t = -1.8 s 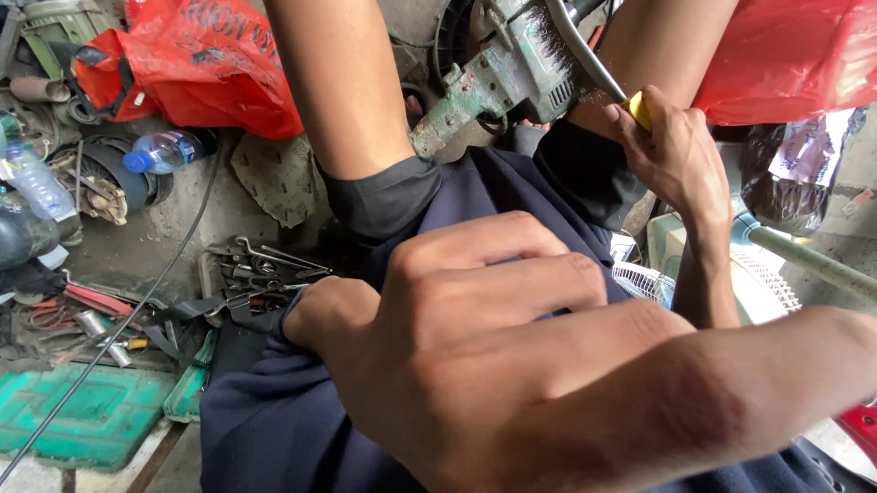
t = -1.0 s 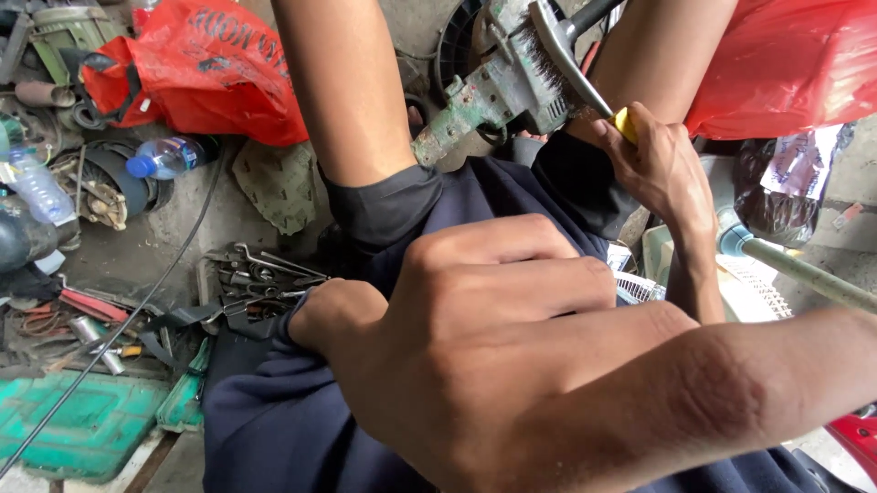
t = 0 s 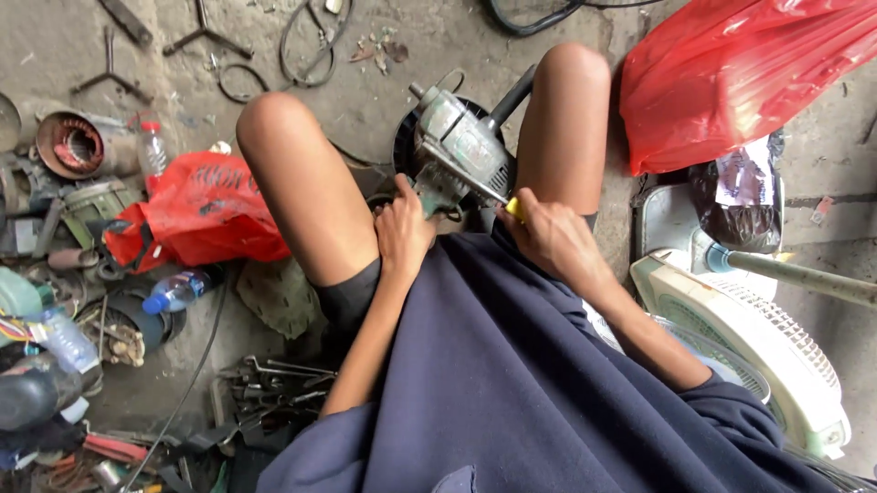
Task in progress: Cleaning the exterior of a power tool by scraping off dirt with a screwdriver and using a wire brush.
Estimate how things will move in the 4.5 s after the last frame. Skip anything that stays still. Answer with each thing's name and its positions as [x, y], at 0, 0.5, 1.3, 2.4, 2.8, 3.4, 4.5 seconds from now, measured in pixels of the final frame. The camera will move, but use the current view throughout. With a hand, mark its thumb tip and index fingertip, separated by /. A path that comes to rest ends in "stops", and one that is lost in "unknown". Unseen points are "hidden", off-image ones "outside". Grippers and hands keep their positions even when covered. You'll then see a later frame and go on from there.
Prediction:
wire brush with yellow handle: [482, 188] [448, 166] [487, 206] [452, 168] [466, 187] [429, 151] [466, 186]
right hand: [504, 221]/[523, 214] [469, 204]/[484, 184] [521, 242]/[534, 239] [472, 207]/[486, 204] [487, 225]/[504, 224] [454, 187]/[469, 181] [499, 217]/[517, 212]

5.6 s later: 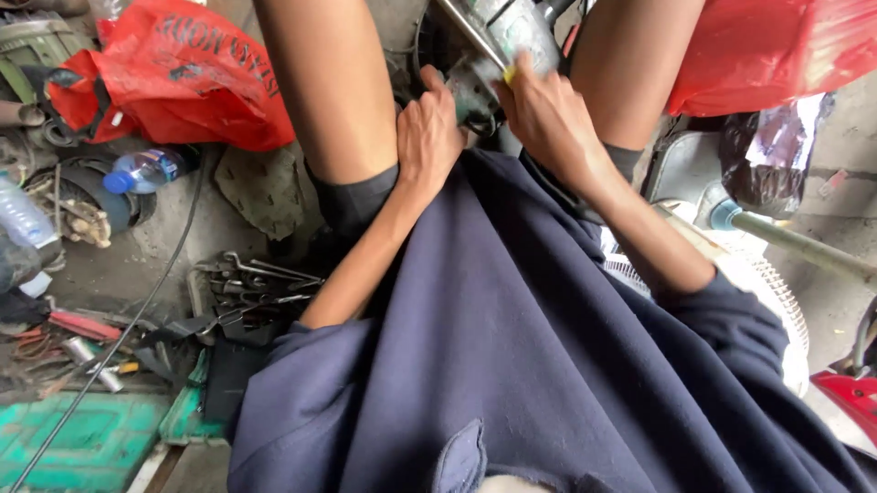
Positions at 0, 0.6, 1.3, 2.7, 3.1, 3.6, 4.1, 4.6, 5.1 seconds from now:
wire brush with yellow handle: [482, 44] [510, 71] [485, 36] [473, 35] [488, 47] [475, 36] [474, 33] [483, 37] [499, 53]
left hand: [447, 115]/[424, 81] [458, 132]/[424, 82] [461, 123]/[430, 71] [459, 127]/[426, 78] [461, 125]/[427, 78] [463, 129]/[432, 82] [464, 128]/[434, 79] stops
right hand: [498, 85]/[526, 63] [541, 122]/[557, 88] [508, 94]/[528, 86] [497, 87]/[518, 83] [503, 97]/[523, 92] [492, 88]/[512, 88] [496, 84]/[514, 78] [504, 89]/[524, 83] [525, 100]/[545, 96]

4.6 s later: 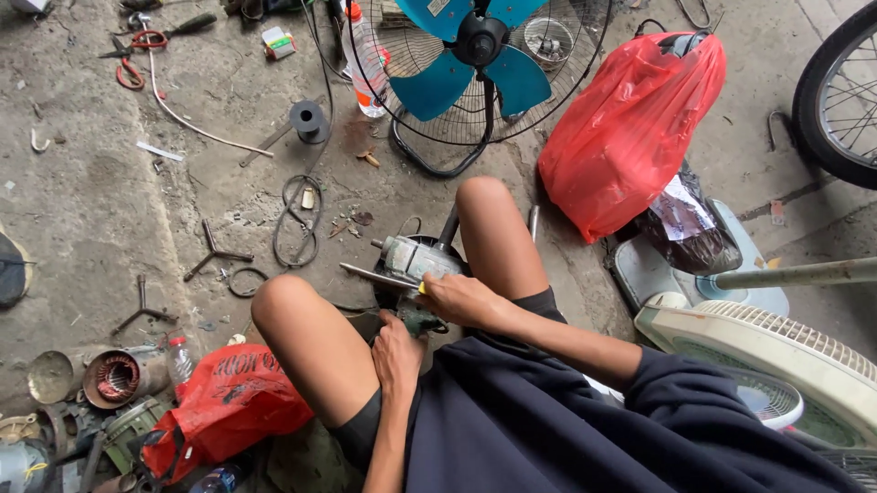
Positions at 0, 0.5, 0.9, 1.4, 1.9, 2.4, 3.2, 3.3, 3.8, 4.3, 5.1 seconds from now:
wire brush with yellow handle: [393, 281] [406, 284] [392, 282] [393, 286] [411, 289] [433, 293] [413, 289] [441, 297] [428, 296] [408, 290] [444, 300]
right hand: [421, 301]/[436, 288] [437, 300]/[451, 288] [421, 301]/[438, 292] [422, 303]/[438, 290] [442, 305]/[458, 294] [466, 307]/[479, 295] [445, 308]/[456, 295] [474, 314]/[487, 302] [459, 318]/[474, 307] [436, 312]/[450, 300] [477, 320]/[494, 307]

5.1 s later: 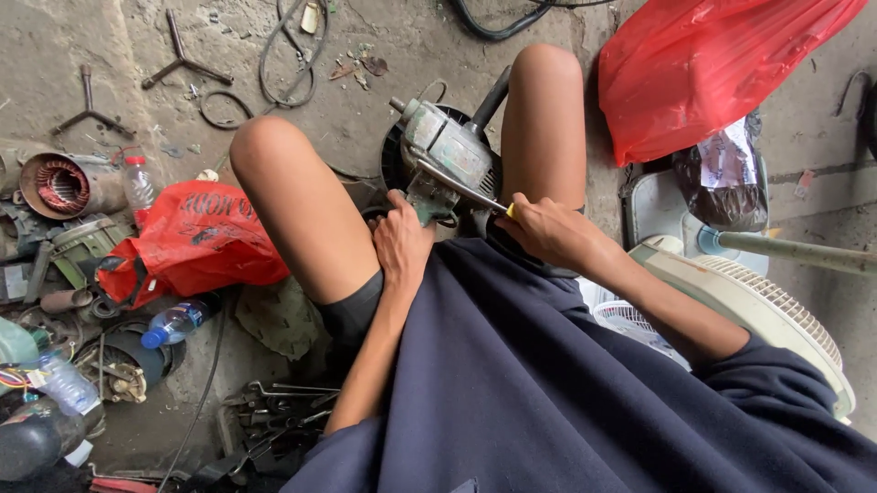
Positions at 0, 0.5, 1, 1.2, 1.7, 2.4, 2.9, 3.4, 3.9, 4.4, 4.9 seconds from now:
wire brush with yellow handle: [473, 193] [461, 185] [443, 169] [460, 171] [476, 190] [437, 154] [551, 123] [538, 125] [533, 125] [486, 148] [442, 154]
grey-green power drill: [447, 152] [447, 151] [450, 145] [451, 144] [446, 158] [441, 168] [455, 167] stops
left hand: [428, 219]/[391, 196] [430, 220]/[394, 200] [434, 219]/[399, 196] [435, 216]/[401, 195] [424, 213]/[396, 202] [428, 212]/[400, 200] [435, 216]/[410, 169] [448, 216]/[418, 165] [471, 212]/[418, 168] [472, 201]/[402, 195] [474, 195]/[411, 198]
right hand: [504, 225]/[524, 216] [489, 217]/[507, 209] [470, 203]/[486, 192] [485, 204]/[505, 191] [506, 216]/[534, 214] [450, 172]/[476, 166] [527, 122]/[542, 143] [512, 125]/[529, 130] [507, 129]/[529, 140] [508, 172]/[538, 171] [460, 158]/[489, 150]

